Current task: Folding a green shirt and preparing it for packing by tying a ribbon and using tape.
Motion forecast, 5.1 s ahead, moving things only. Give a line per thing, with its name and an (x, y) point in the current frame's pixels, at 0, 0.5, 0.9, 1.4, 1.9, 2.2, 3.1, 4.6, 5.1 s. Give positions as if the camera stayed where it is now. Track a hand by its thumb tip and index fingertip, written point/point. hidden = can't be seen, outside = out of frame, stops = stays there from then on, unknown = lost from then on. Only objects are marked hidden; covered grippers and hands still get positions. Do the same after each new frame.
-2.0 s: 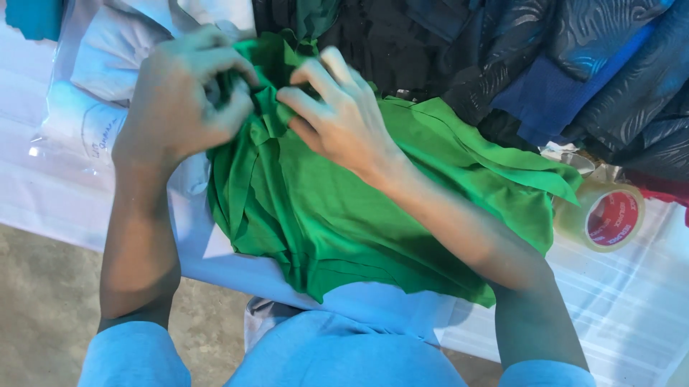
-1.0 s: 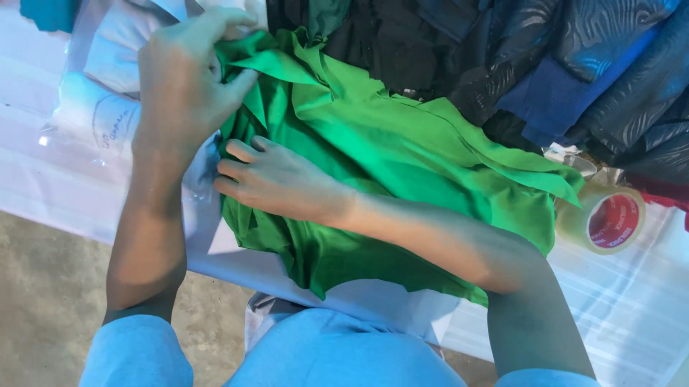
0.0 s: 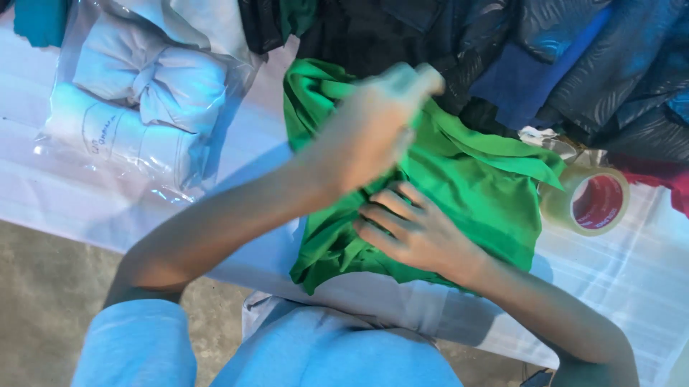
green shirt fabric: (415, 181) (417, 181) (411, 184) (424, 199) (432, 206) (431, 197) (435, 190) (450, 203) (428, 194)
left hand: (395, 126)/(435, 97) (321, 115)/(285, 106) (316, 103)/(306, 93) (424, 143)/(461, 125) (447, 185)/(411, 103) (395, 154)/(404, 105) (370, 135)/(380, 87) (399, 170)/(393, 138) (380, 170)/(354, 143)
right hand: (362, 222)/(362, 226) (395, 271)/(375, 207) (448, 143)/(452, 138) (446, 155)/(451, 146) (445, 122)/(446, 99) (457, 151)/(453, 135) (330, 224)/(365, 200) (465, 217)/(539, 192) (524, 212)/(529, 193)

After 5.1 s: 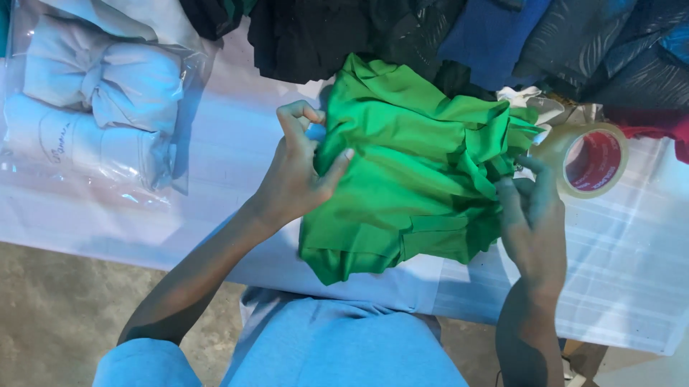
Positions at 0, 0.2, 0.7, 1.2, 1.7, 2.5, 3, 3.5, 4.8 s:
green shirt fabric: (404, 172) (405, 173) (405, 173) (409, 169) (411, 175) (382, 175) (377, 171) (373, 166) (388, 174)
left hand: (349, 151)/(318, 125) (350, 160)/(323, 135) (352, 173)/(322, 135) (341, 165)/(322, 124) (340, 178)/(312, 142) (316, 191)/(289, 153) (317, 125)/(291, 101) (308, 78)/(289, 72) (329, 181)/(325, 139)
right hand: (508, 181)/(514, 160) (472, 169)/(502, 169) (505, 148)/(518, 158) (446, 238)/(442, 222) (504, 189)/(515, 191) (463, 135)/(483, 126) (509, 119)/(514, 120) (442, 187)/(481, 173) (443, 174)/(457, 176)

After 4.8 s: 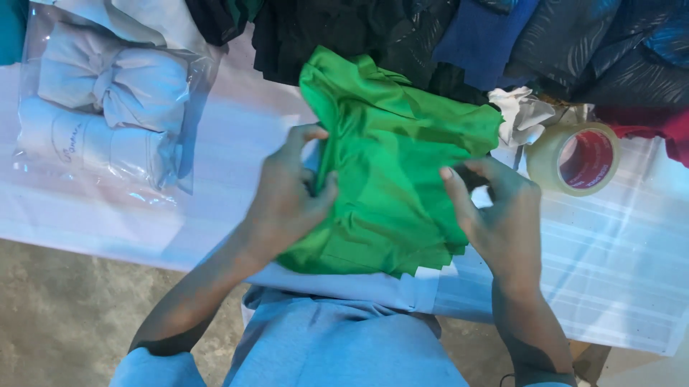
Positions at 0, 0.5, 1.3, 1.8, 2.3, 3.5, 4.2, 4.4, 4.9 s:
green shirt fabric: (385, 172) (405, 179) (411, 175) (410, 181) (417, 173) (432, 191) (406, 184) (370, 177) (357, 166)
left hand: (328, 180)/(324, 139) (395, 213)/(382, 176) (397, 234)/(380, 211) (410, 101)/(440, 54) (459, 79)/(458, 77) (506, 130)/(528, 85) (382, 154)/(378, 113) (344, 154)/(333, 112) (331, 174)/(324, 149)
right hand: (438, 171)/(451, 174) (369, 100)/(389, 105) (398, 97)/(404, 99) (415, 107)/(409, 112) (392, 178)/(419, 160) (442, 241)/(456, 241) (414, 194)/(429, 187) (386, 188)/(404, 176) (377, 157)/(379, 142)

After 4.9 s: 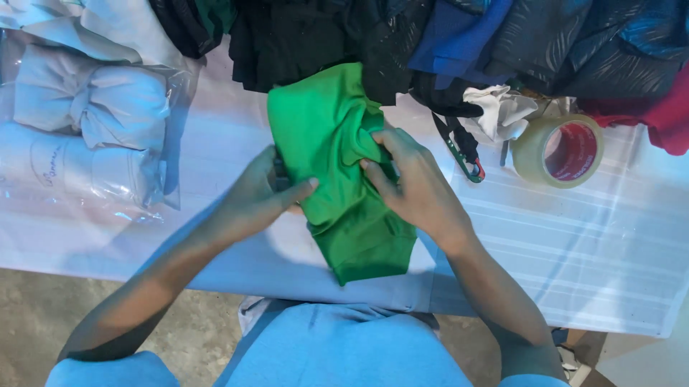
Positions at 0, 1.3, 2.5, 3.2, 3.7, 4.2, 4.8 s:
green shirt fabric: (344, 172) (356, 182) (347, 184) (347, 188) (341, 195) (337, 152) (347, 153)
left hand: (319, 181)/(312, 157) (325, 160)/(310, 126) (304, 213)/(301, 188) (341, 221)/(342, 166) (354, 237)/(351, 235) (366, 170)/(366, 171) (377, 169)/(372, 172)
right hand: (365, 162)/(365, 147) (401, 198)/(410, 171) (388, 228)/(392, 209) (364, 213)/(374, 177) (377, 203)/(376, 153) (488, 118)/(491, 122) (498, 114)/(513, 115)

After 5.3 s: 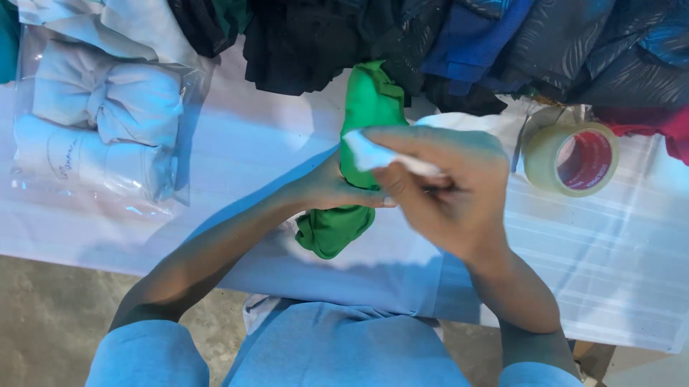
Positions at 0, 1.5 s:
white fabric ribbon: (415, 156) (368, 115)
left hand: (389, 203)/(388, 183) (353, 135)/(393, 178)
right hand: (384, 163)/(376, 138) (392, 115)/(387, 84)

